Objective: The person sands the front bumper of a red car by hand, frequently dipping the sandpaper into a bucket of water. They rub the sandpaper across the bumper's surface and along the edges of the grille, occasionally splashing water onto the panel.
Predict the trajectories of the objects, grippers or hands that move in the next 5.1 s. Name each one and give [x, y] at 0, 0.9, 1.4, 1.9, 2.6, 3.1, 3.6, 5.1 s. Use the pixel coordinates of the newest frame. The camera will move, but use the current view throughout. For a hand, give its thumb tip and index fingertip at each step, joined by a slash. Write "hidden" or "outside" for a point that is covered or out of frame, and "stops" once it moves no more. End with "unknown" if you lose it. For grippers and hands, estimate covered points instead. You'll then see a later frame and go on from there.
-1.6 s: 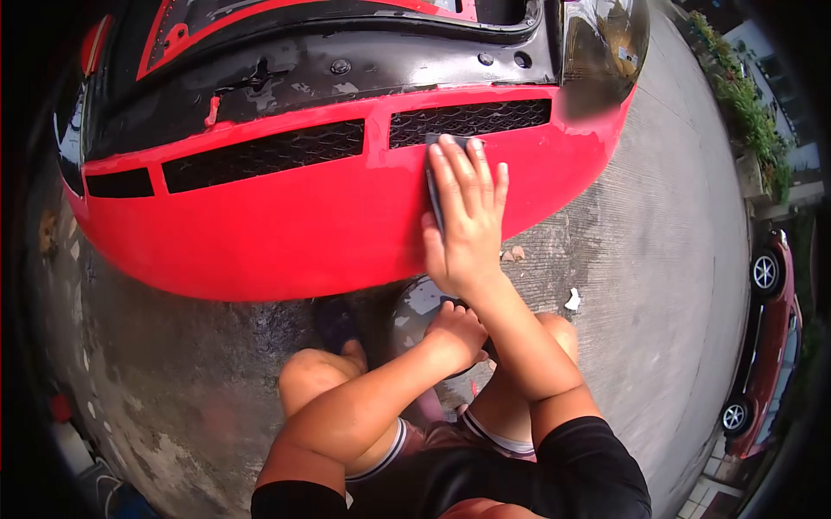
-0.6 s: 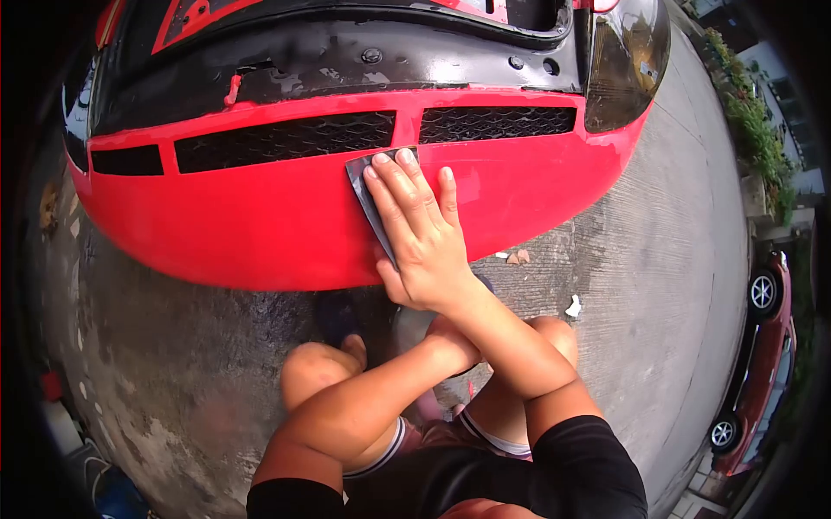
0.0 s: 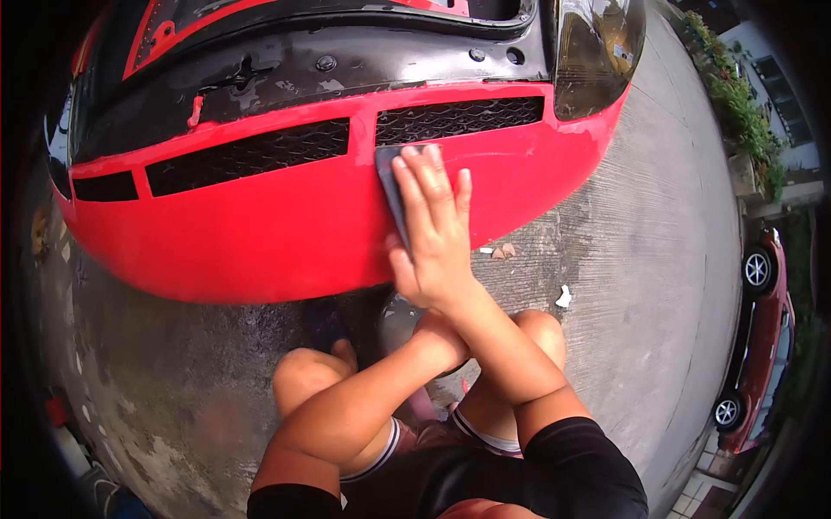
dark grey sandpaper: [395, 186] [515, 173] [543, 147] [545, 153] [393, 194] [516, 155] [380, 191] [366, 103]
left hand: [481, 338]/[475, 312] [466, 347]/[464, 308] [462, 344]/[461, 304] [465, 347]/[465, 307] [460, 353]/[458, 314] [453, 355]/[449, 317] [449, 353]/[444, 315] [435, 259]/[436, 209]
right hand: [421, 226]/[442, 147] [493, 199]/[533, 147] [520, 178]/[560, 118] [526, 175]/[562, 115] [426, 225]/[441, 151] [466, 203]/[500, 140] [403, 221]/[429, 149] [349, 111]/[353, 91]

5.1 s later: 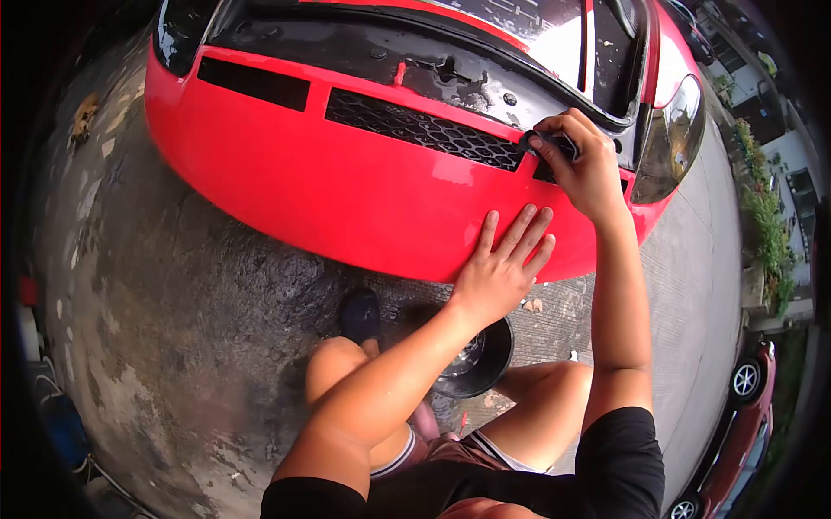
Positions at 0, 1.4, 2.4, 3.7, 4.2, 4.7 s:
dark grey sandpaper: [551, 145] [376, 74] [342, 69] [583, 167] [580, 167] [536, 197]
left hand: [528, 278]/[547, 238] [533, 280]/[550, 237] [529, 276]/[541, 235] [520, 185]/[489, 114] [506, 176]/[494, 122] [498, 173]/[489, 120]
right hand: [537, 145]/[544, 133] [362, 88]/[375, 67] [337, 80]/[353, 60] [584, 158]/[595, 173] [565, 154]/[578, 160] [526, 179]/[540, 180]

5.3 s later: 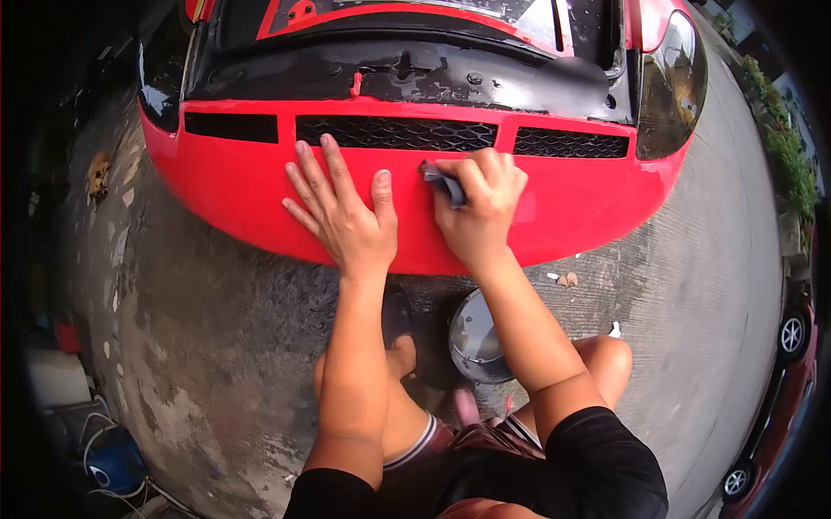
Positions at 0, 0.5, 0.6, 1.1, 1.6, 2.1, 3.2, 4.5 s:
dark grey sandpaper: [445, 184] [448, 194] [508, 180] [637, 191] [537, 207] [512, 243] [539, 280] [512, 238]
left hand: [391, 172]/[328, 139] [377, 169]/[298, 152] [377, 170]/[300, 151] [379, 171]/[312, 149] [428, 186]/[352, 149] [471, 203]/[446, 153] [470, 193]/[437, 147] [491, 262]/[483, 224]
right hand: [444, 178]/[448, 172] [512, 174]/[521, 173] [536, 170]/[545, 172] [611, 169]/[612, 182] [554, 193]/[562, 194] [534, 227]/[545, 225] [531, 274]/[542, 272] [504, 245]/[516, 236]

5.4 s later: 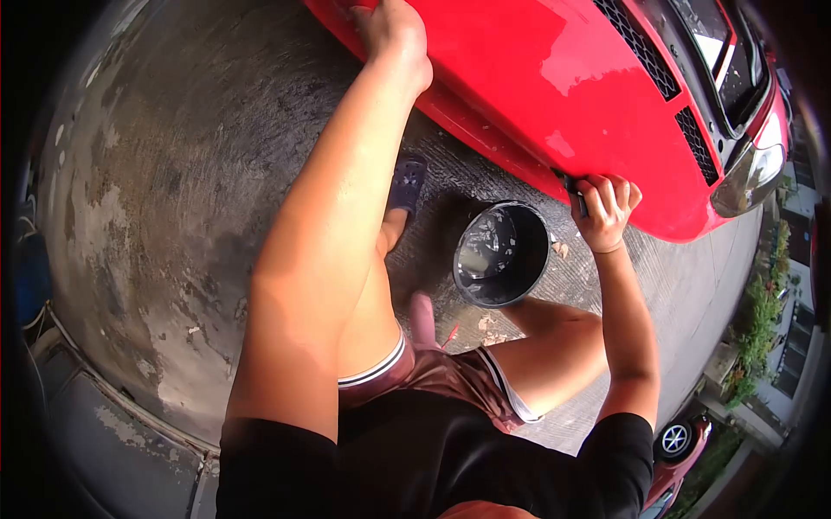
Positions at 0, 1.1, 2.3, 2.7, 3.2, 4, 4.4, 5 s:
dark grey sandpaper: [574, 192] [524, 150] [577, 195] [537, 154] [550, 172] [512, 269] hidden hidden
left hand: outside/[384, 1] outside/[356, 22] outside/[346, 13] outside/[343, 11] [430, 10]/[373, 28] [507, 87]/[506, 93] [581, 141]/[577, 140] outside
right hand: [569, 186]/[575, 181] [527, 144]/[533, 144] [560, 176]/[575, 173] [535, 153]/[549, 151] [550, 173]/[561, 176] [518, 274]/[525, 257] [494, 288]/[489, 263] [484, 275]/[482, 257]

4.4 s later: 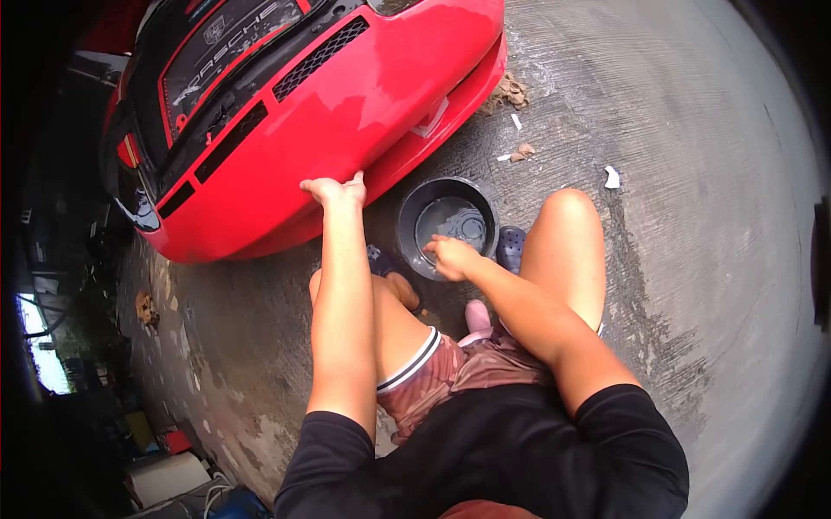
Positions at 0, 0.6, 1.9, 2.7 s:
black plastic bucket: [448, 230] [447, 228] [448, 228] [456, 253]
left hand: [300, 178]/[326, 160] outside/[140, 504] outside [466, 347]/[482, 349]
right hand: [441, 260]/[425, 250] [439, 258]/[430, 250] [432, 255]/[429, 247] [450, 241]/[458, 242]

